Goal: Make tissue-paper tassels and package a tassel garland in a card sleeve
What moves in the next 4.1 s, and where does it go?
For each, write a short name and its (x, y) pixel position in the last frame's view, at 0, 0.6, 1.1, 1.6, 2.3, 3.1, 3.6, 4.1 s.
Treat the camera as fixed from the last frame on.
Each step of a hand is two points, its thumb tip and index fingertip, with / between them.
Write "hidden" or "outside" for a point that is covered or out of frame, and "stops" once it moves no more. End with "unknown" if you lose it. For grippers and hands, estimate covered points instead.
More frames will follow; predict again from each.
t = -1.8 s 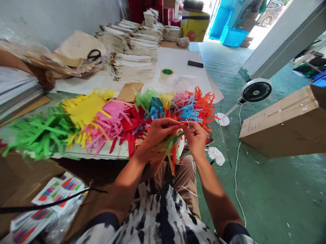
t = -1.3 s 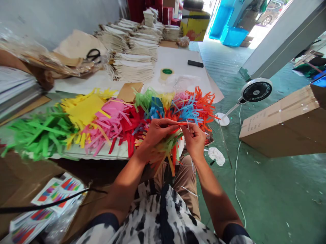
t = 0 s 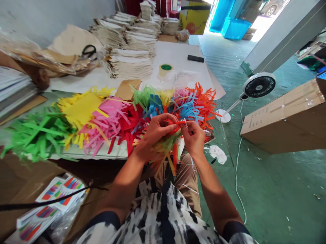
left hand: (181, 126)/(178, 125) (181, 123)/(179, 124) (179, 124)/(181, 124) (179, 122)/(176, 119) (177, 117)/(178, 119) (183, 122)/(181, 122) (182, 125)/(181, 126) (173, 122)/(169, 127)
right hand: (181, 124)/(181, 126) (181, 128)/(180, 132) (182, 127)/(181, 130) (181, 127)/(179, 131) (181, 127)/(180, 131) (182, 127)/(182, 132) (190, 127)/(187, 129) (199, 125)/(195, 127)

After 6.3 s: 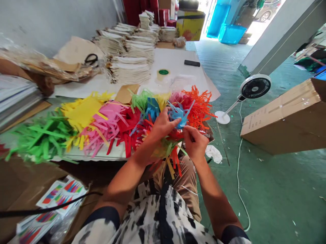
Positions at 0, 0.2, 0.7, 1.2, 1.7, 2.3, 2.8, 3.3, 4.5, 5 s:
multicolored tassel garland on white string: (167, 149) (168, 150) (169, 151) (169, 152) (169, 152) (168, 153) (168, 153) (168, 153) (170, 154) (171, 155)
light blue tissue tassel: (178, 115) (180, 120) (183, 129) (184, 127) (183, 129) (181, 129) (178, 126) (179, 127) (181, 135) (184, 138)
left hand: (179, 118)/(172, 108) (179, 116)/(179, 106) (189, 125)/(185, 127) (187, 126)/(186, 123) (187, 128)/(184, 125) (186, 127)/(183, 125) (180, 118)/(178, 119) (183, 122)/(180, 121) (187, 120)/(186, 122) (184, 132)/(174, 136)
right hand: (185, 129)/(182, 127) (193, 122)/(189, 124) (191, 123)/(188, 122) (192, 122)/(190, 121) (186, 124)/(187, 125) (185, 124)/(184, 125) (185, 122)/(186, 120) (183, 124)/(188, 113) (184, 125)/(184, 125) (195, 134)/(193, 136)

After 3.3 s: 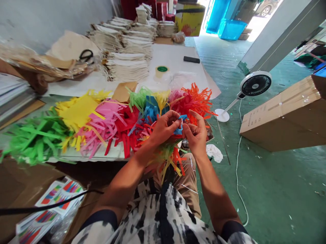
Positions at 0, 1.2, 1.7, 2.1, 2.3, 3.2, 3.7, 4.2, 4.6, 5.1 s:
light blue tissue tassel: (179, 127) (181, 134) (185, 138) (182, 134) stops
red tissue tassel: (183, 104) (183, 104) (183, 104) (183, 104) (191, 108) (181, 127) (180, 129) (177, 132) (179, 125) (180, 127)
left hand: (183, 122)/(180, 120) (187, 120)/(186, 121) (184, 131)/(174, 136) (184, 118)/(186, 122) (189, 114)/(189, 117) (191, 129)/(187, 125) (189, 127)/(186, 125) (188, 124)/(183, 126) (183, 116)/(179, 121) (186, 120)/(180, 124)
right hand: (184, 124)/(188, 112) (185, 125)/(185, 124) (195, 133)/(193, 135) (194, 131)/(192, 133) (193, 131)/(191, 131) (189, 124)/(188, 122) (188, 122)/(188, 122) (187, 122)/(186, 122) (185, 124)/(184, 127) (186, 124)/(185, 128)

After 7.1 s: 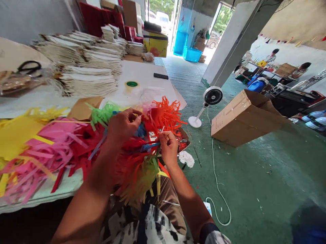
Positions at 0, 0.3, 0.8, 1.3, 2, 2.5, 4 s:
multicolored tassel garland on white string: (140, 166) (139, 167) (138, 170) (139, 172) stops
light pink tissue tassel: (147, 110) (147, 114) (141, 128) (150, 136) (151, 140) (152, 137) (148, 139)
left hand: (139, 117)/(139, 115) (146, 120)/(147, 117) (141, 116)/(144, 113) (152, 131)/(156, 131) (152, 136)/(155, 136) (152, 137)/(156, 133) (153, 130)/(152, 132)
right hand: (160, 133)/(159, 138) (159, 133)/(158, 138) (158, 133)/(157, 138) (157, 132)/(157, 136) (152, 135)/(152, 133) (154, 133)/(153, 133) (151, 136)/(152, 138)

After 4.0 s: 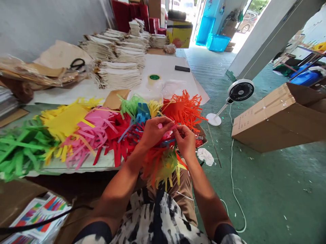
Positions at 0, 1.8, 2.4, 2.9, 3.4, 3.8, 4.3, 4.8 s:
multicolored tassel garland on white string: (162, 161) (161, 155) (162, 157) (162, 158) stops
light pink tissue tassel: (167, 131) (153, 127) (156, 129) hidden hidden hidden hidden hidden
pale yellow tissue tassel: (154, 107) (148, 85) (157, 107) (166, 122) (150, 120) (151, 120) (149, 120) (152, 119)
left hand: (175, 123)/(173, 125) (142, 89)/(141, 91) (156, 110)/(156, 108) (167, 116)/(167, 117) (171, 122)/(173, 123) (171, 124)/(173, 125) (170, 123)/(172, 127) (171, 124)/(171, 130)
right hand: (173, 128)/(172, 131) (182, 125)/(181, 130) (180, 125)/(180, 130) (178, 124)/(177, 130) (179, 123)/(178, 128) (178, 123)/(176, 127) (174, 124)/(173, 126) (174, 124)/(173, 125)

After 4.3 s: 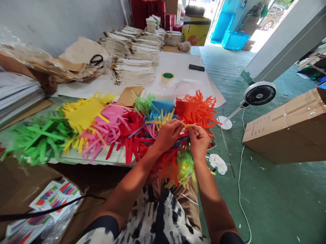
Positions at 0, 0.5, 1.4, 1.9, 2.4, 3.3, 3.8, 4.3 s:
multicolored tassel garland on white string: (175, 163) (175, 162) (174, 162) (175, 162) (174, 161) (173, 162) (183, 201) outside
pale yellow tissue tassel: (166, 121) (168, 120) (171, 123) (179, 125) (179, 128) (175, 131) (185, 158) (163, 201)
left hand: (185, 125)/(186, 129) (186, 126)/(184, 132) (187, 126)/(184, 129) (184, 124)/(181, 125) (186, 123)/(181, 130) (190, 126)/(189, 124) (200, 175)/(184, 170) (177, 193)/(173, 171)
right hand: (189, 126)/(187, 128) (189, 127)/(187, 127) (187, 126)/(186, 129) (184, 129)/(192, 119) (185, 128)/(191, 120) (188, 125)/(188, 130) (195, 142)/(191, 145) (165, 208)/(177, 201)

